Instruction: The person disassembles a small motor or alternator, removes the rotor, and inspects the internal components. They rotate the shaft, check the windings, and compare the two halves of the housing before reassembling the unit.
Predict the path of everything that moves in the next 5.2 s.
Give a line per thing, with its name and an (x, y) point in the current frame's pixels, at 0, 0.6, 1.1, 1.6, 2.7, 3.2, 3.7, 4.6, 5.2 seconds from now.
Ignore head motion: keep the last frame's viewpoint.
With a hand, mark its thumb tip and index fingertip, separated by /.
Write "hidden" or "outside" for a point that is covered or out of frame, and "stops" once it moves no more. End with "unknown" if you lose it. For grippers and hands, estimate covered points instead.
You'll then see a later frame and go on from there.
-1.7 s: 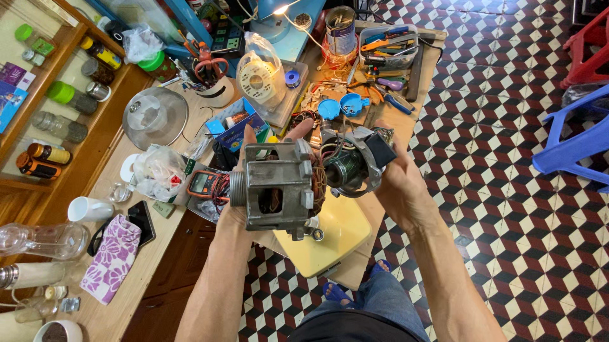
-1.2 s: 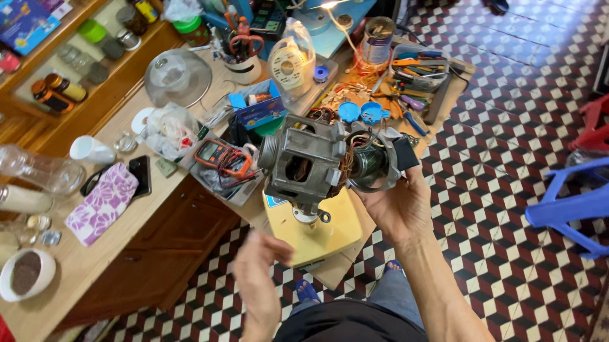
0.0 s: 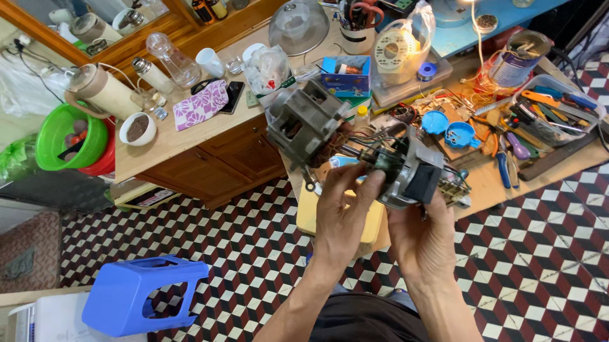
gray motor housing with copper windings: (308, 124) (308, 124) (325, 138) (324, 138) (321, 115) (323, 113) (323, 115) (328, 113) (323, 125)
motor end cover with green rotor and black capacitor: (409, 173) (449, 206) (466, 230) (465, 223) (450, 131) (448, 130) (442, 139) (455, 116) (440, 130)
left hand: (376, 180)/(373, 167) (275, 111)/(292, 97) (309, 126)/(333, 117) (312, 130)/(324, 99) (292, 106)/(285, 84) (297, 102)/(293, 85) (295, 101)/(297, 89) (306, 106)/(295, 92) (287, 116)/(285, 104)
right hand: (433, 190)/(425, 167) (476, 219)/(469, 190) (495, 240)/(490, 212) (495, 234)/(491, 211) (483, 130)/(469, 109) (478, 119)/(466, 104) (472, 132)/(457, 115) (486, 100)/(467, 88) (474, 119)/(460, 105)

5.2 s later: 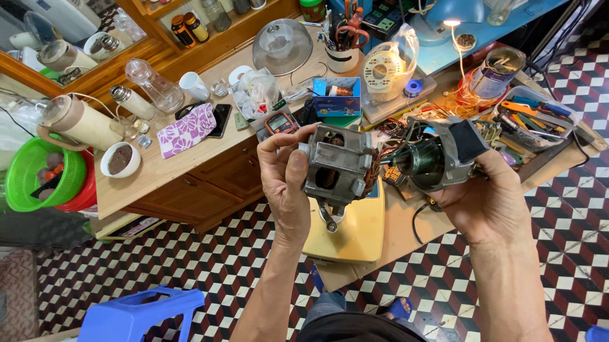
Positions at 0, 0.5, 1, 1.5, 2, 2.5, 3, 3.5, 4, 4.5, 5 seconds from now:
motor end cover with green rotor and black capacitor: (441, 154) (448, 151) (453, 145) (452, 143) (459, 144) (455, 170) (455, 171) (493, 169) (491, 176) (486, 178) (464, 183)
left hand: (298, 155)/(292, 141) (298, 160)/(295, 149) (301, 157)/(304, 148) (306, 155)/(308, 148) (306, 152)/(308, 138) (305, 155)/(321, 140) (284, 204)/(284, 176) (448, 213)/(441, 203) (453, 198)/(454, 185) (441, 192)/(445, 180) (427, 197)/(425, 179)
right hand: (474, 145)/(457, 129) (483, 139)/(463, 125) (483, 134)/(462, 116) (483, 132)/(462, 113) (488, 137)/(471, 117) (497, 172)/(482, 158) (495, 173)/(477, 153) (523, 166)/(504, 142) (531, 185)/(504, 157) (527, 194)/(499, 158) (504, 192)/(477, 162)

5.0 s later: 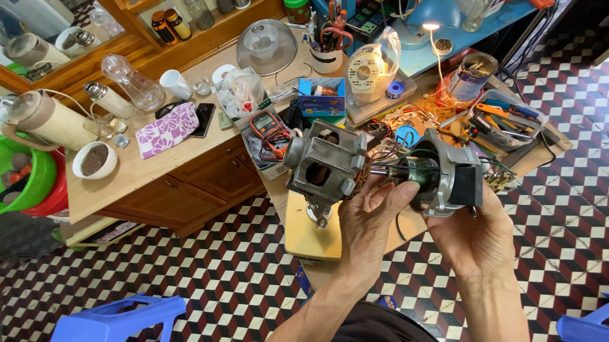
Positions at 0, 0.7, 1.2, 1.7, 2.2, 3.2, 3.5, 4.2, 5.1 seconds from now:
gray motor housing with copper windings: (329, 163) (329, 163) (329, 163) (319, 157) (296, 149) (278, 146) (278, 148) (273, 147) (262, 146)
motor end cover with green rotor and black capacitor: (443, 177) (435, 167) (427, 174) (413, 182) (397, 178) (374, 144) (358, 152) (350, 154) (333, 155)
left hand: (410, 190)/(408, 173) (407, 190)/(401, 177) (355, 227)/(294, 184) (345, 165)/(296, 116) (312, 145)/(276, 110) (272, 127)/(261, 106) (256, 124)/(254, 115) (232, 124)/(239, 119) (218, 122)/(220, 121)
right hand: (480, 184)/(455, 157) (491, 177)/(439, 144) (481, 186)/(439, 145) (448, 201)/(422, 160) (427, 196)/(410, 156) (411, 142)/(395, 132) (395, 154)/(381, 145) (380, 157)/(366, 138) (363, 162)/(355, 124)

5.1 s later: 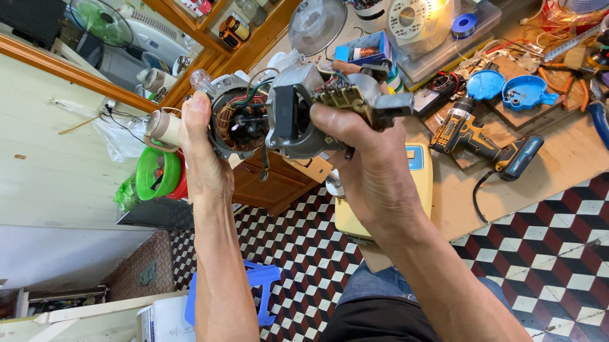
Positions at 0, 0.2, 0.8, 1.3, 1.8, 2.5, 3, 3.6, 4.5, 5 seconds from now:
gray motor housing with copper windings: (239, 117) (240, 114) (254, 118) (246, 111) (211, 105) stops
motor end cover with green rotor and black capacitor: (297, 112) (298, 118) (317, 122) (379, 108) (388, 120) (375, 113) (371, 108) (372, 97) (371, 94) (379, 96)
left hand: (194, 99)/(212, 100) (195, 99)/(212, 97) (217, 97)/(222, 101) (248, 108)/(229, 97) (244, 125)/(184, 86) (355, 144)/(338, 62) (348, 139)/(341, 46) (336, 75)/(367, 24) (358, 115)/(368, 39) (360, 113)/(373, 16)
right hand: (324, 113)/(333, 68) (325, 126)/(343, 76) (348, 127)/(356, 78) (419, 108)/(392, 89) (429, 121)/(394, 94) (427, 114)/(414, 82) (421, 107)/(416, 73) (425, 81)/(410, 58) (424, 73)/(413, 45) (433, 80)/(423, 53)

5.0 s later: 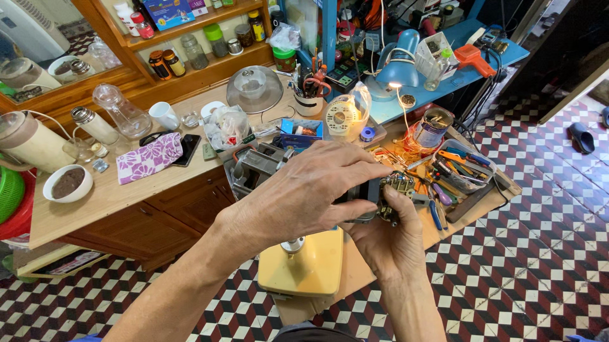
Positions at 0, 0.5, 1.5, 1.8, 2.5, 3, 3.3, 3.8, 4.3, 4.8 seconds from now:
motor end cover with green rotor and black capacitor: (365, 195) (363, 192) (365, 199) (359, 189) (374, 189) (370, 193) (369, 185) (399, 184) (414, 197) (411, 203)
left hand: (372, 208)/(389, 166) (369, 206)/(376, 162) (363, 207)/(370, 182) (353, 236)/(358, 217) (350, 224)/(344, 199) (343, 206)/(347, 195) (345, 194)/(351, 189) (371, 197)/(376, 191) (379, 207)/(397, 197) (379, 213)/(372, 189)
right hand: (389, 192)/(375, 171) (388, 191)/(371, 172) (389, 190)/(368, 175) (389, 190)/(367, 175) (410, 189)/(390, 170) (403, 192)/(389, 178) (405, 186)/(386, 168) (433, 186)/(408, 162) (441, 176)/(424, 158) (447, 185)/(429, 168)

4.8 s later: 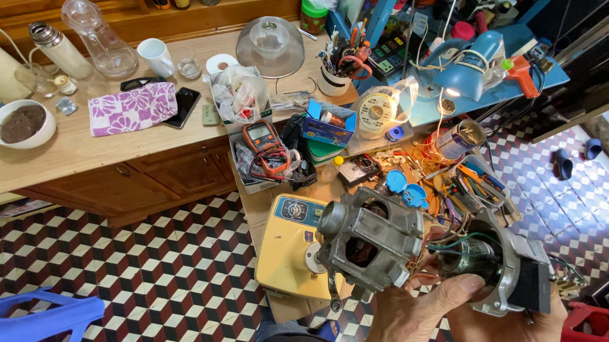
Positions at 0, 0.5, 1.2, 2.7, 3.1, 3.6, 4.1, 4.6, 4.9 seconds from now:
motor end cover with green rotor and black capacitor: (500, 266) (492, 258) (497, 253) (417, 198) (415, 207) (429, 202) (442, 210) (441, 207) (440, 204)
left hand: (474, 281)/(442, 231) (427, 314)/(416, 277) (336, 325)/(321, 324) (402, 223)/(383, 199) (393, 228)/(387, 212) (415, 215)/(414, 208) (421, 218)/(411, 212) (422, 219)/(411, 208) (423, 219)/(408, 200)
right hand: (561, 264)/(513, 220) (549, 256)/(503, 215) (565, 266)/(522, 221) (462, 194)/(424, 179) (458, 206)/(426, 195) (490, 210)/(445, 191) (469, 248)/(471, 188) (465, 242)/(462, 194) (467, 235)/(465, 187)

